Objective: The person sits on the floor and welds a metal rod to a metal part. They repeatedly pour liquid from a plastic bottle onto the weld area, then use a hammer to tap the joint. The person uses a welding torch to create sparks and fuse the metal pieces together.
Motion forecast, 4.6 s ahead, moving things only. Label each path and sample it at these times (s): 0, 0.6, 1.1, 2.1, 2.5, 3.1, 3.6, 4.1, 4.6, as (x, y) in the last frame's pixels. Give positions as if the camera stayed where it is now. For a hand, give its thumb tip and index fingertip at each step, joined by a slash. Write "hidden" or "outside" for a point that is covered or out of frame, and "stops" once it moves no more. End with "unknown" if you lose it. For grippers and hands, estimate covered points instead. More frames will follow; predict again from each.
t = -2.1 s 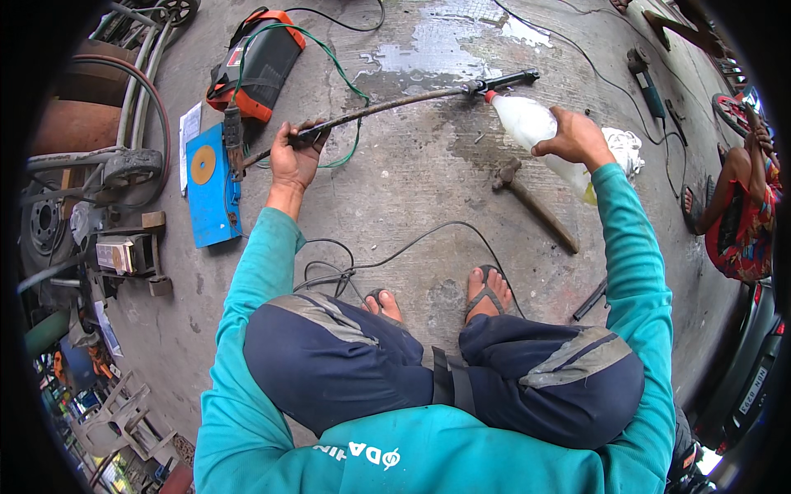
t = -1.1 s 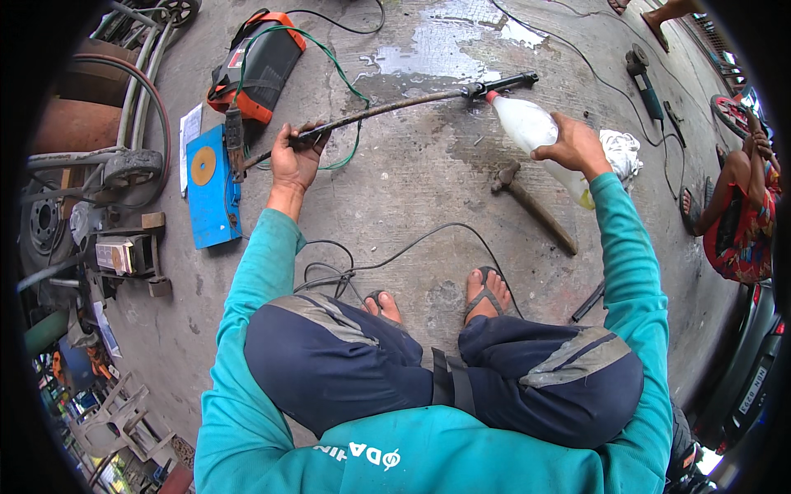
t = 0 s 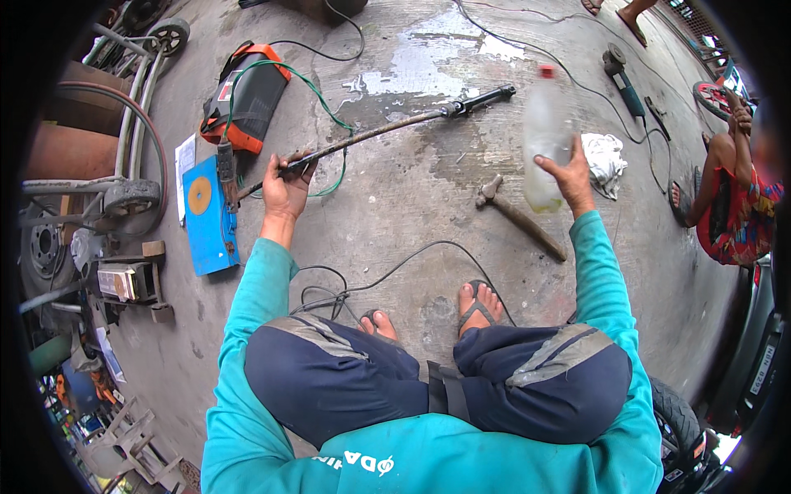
long metal rod with jointed end: (374, 132) (374, 135) (373, 135) (350, 134) (321, 133) (341, 144) (330, 136) (340, 124) (386, 111)
clear plastic bottle with red cap: (546, 141) (600, 167) (614, 177) stops
welding ground clamp with green cable: (227, 175) (227, 175) (227, 175) (227, 175) (227, 175) (235, 168) (179, 299) (187, 270) (191, 282)
left hand: (272, 156)/(282, 167) (278, 163)/(293, 162) (281, 160)/(297, 159) (317, 137)/(316, 130) (318, 159)/(320, 133) (279, 118)/(232, 92) (180, 268)/(149, 265) (205, 273)/(173, 255) (267, 186)/(270, 162)
right hand: (536, 157)/(564, 127) (576, 173)/(608, 161) (563, 204)/(579, 200) (362, 155)/(352, 135) (317, 149)/(308, 135) (316, 167)/(317, 152) (329, 147)/(333, 134) (337, 132)/(342, 119) (327, 138)/(337, 116)

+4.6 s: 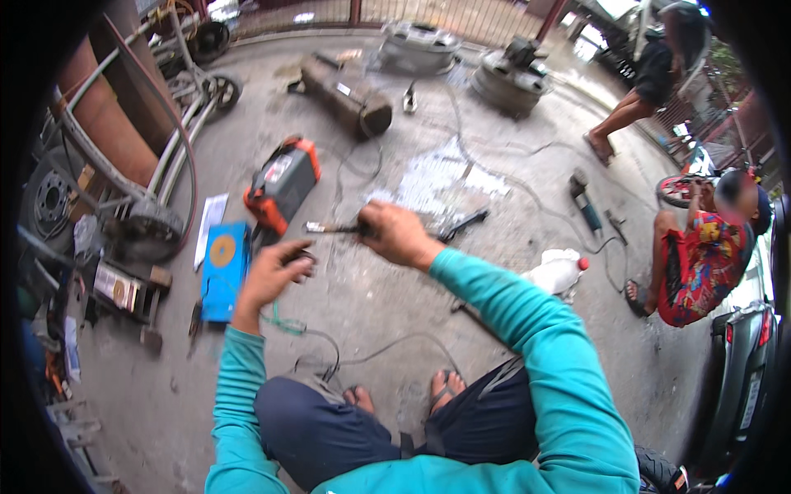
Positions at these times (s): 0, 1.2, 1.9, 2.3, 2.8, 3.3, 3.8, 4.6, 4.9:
long metal rod with jointed end: (402, 230) (438, 198) (474, 228) (466, 219) (465, 221) (463, 213) (462, 207) (468, 215) (442, 221)
clear plastic bottle with red cap: (554, 277) (552, 276) (541, 342) (526, 366) (523, 365) (523, 365) (523, 365) (528, 349) (548, 321)
black welding electrode holder: hidden hidden (565, 377) (565, 377) (552, 387) hidden hidden hidden hidden
left hand: (306, 262)/(310, 245) (400, 131)/(404, 162) (427, 150)/(433, 174) (408, 138)/(416, 164) (403, 142)/(412, 169) (423, 151)/(429, 173) (433, 151)/(440, 170) (442, 163)/(446, 180) (394, 178)/(406, 188)
right hand: (359, 240)/(368, 225) (532, 285)/(560, 270) (523, 355)/(550, 335) (500, 381)/(529, 362) (527, 403)/(542, 401) (510, 433)/(529, 426) (515, 396)/(541, 377) (506, 367)/(522, 349) (533, 348)/(548, 326)

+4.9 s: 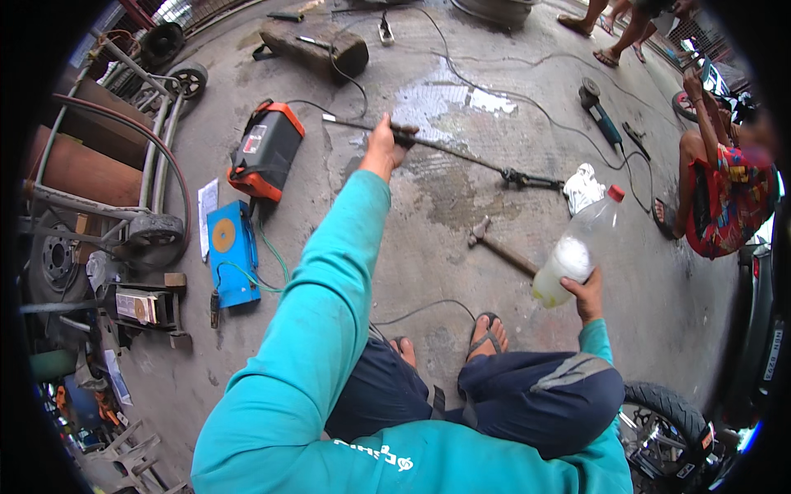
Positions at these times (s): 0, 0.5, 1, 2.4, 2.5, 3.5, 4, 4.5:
clear plastic bottle with red cap: (576, 249) (604, 195) (575, 225) (545, 244) stops
left hand: (382, 113)/(398, 121) (395, 117)/(399, 123) (394, 113)/(395, 119) (379, 137)/(383, 136) (379, 137)/(383, 136) (381, 130)/(392, 133) stops
right hand: (563, 280)/(576, 253) (604, 218)/(607, 188) (580, 237)/(579, 214) (536, 249)/(556, 230) stops

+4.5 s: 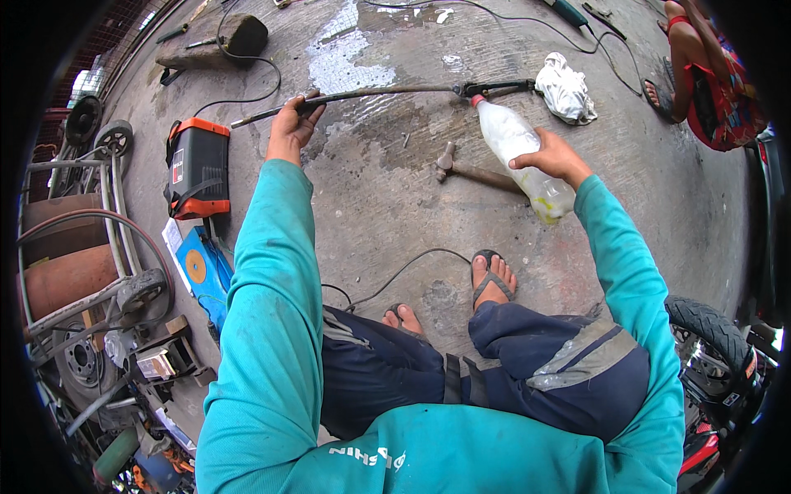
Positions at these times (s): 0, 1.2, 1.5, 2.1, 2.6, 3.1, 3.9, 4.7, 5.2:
clear plastic bottle with red cap: (520, 157) (530, 140) (535, 144) (517, 170) (514, 160) (515, 162) (519, 162) (513, 162) (579, 132)
right hand: (515, 164)/(531, 138) (524, 165)/(546, 128) (527, 169)/(548, 127) (508, 180)/(533, 150) (503, 169)/(525, 143) (503, 170)/(526, 145) (507, 171)/(530, 145) (512, 178)/(536, 142) (556, 148)/(594, 131)

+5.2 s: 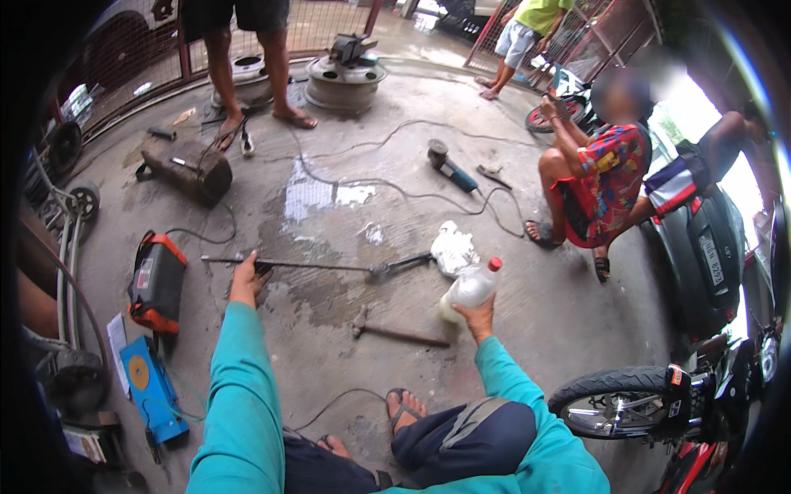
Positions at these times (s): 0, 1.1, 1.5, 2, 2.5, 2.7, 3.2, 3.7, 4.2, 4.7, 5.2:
long metal rod with jointed end: (321, 267) (315, 261) (310, 295) (314, 289) (317, 291) (319, 291) (319, 296) (313, 295) stops
ball-peen hammer with wooden handle: (400, 335) (394, 333) (407, 299) (395, 303) (398, 301) (398, 311) (403, 307) (401, 311) (404, 305) (402, 314) (402, 316)
left hand: (256, 250)/(262, 249) (251, 213)/(251, 238) (235, 278)/(238, 304) (242, 266)/(248, 294) (254, 269)/(260, 296) (254, 270)/(260, 297) (247, 276)/(256, 302) (233, 272)/(245, 297) (228, 276)/(240, 299) stops
right hand: (455, 305)/(485, 285) (402, 354)/(405, 346) (400, 313)/(409, 311) (384, 311)/(395, 311) (384, 310)/(393, 312) (385, 315)/(396, 318) (388, 316)/(397, 319) (386, 321)/(396, 320) (390, 318)/(398, 314) (388, 325)/(398, 320) (391, 328)/(401, 324)

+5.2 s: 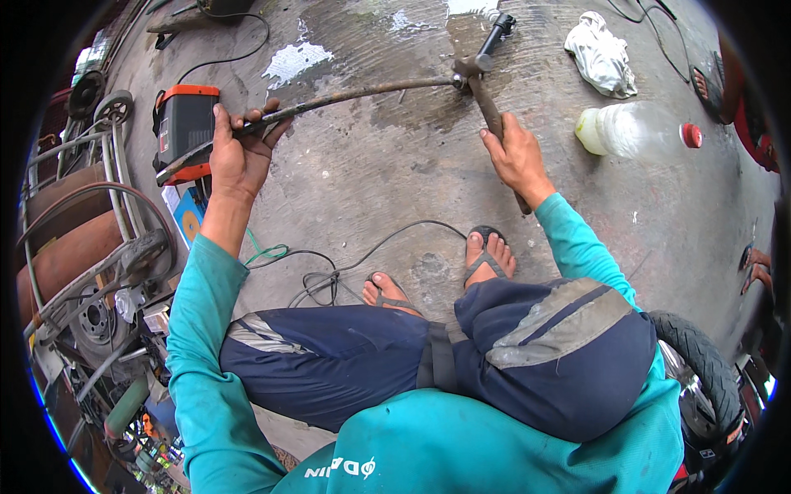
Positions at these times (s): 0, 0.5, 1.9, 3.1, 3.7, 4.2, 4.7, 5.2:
long metal rod with jointed end: (349, 94) (364, 87) (306, 74) (311, 88) (314, 101) (317, 104) (318, 97) (317, 98)
ball-peen hammer with wooden handle: (493, 126) (467, 111) (518, 151) (464, 110) (467, 107) (477, 114) (473, 117) (471, 112)
left hand: (215, 110)/(236, 128) (202, 111)/(217, 124) (162, 99)/(183, 116) (176, 117)/(194, 129) (184, 130)/(198, 156) (189, 134)/(203, 158) (188, 128)/(204, 148) (188, 128)/(203, 148)
right hand: (485, 134)/(501, 130) (464, 131)/(480, 123) (505, 153)/(519, 151) (450, 112)/(469, 107) (455, 112)/(472, 108) (463, 124)/(480, 123) (461, 118)/(481, 116) (454, 116)/(476, 118)

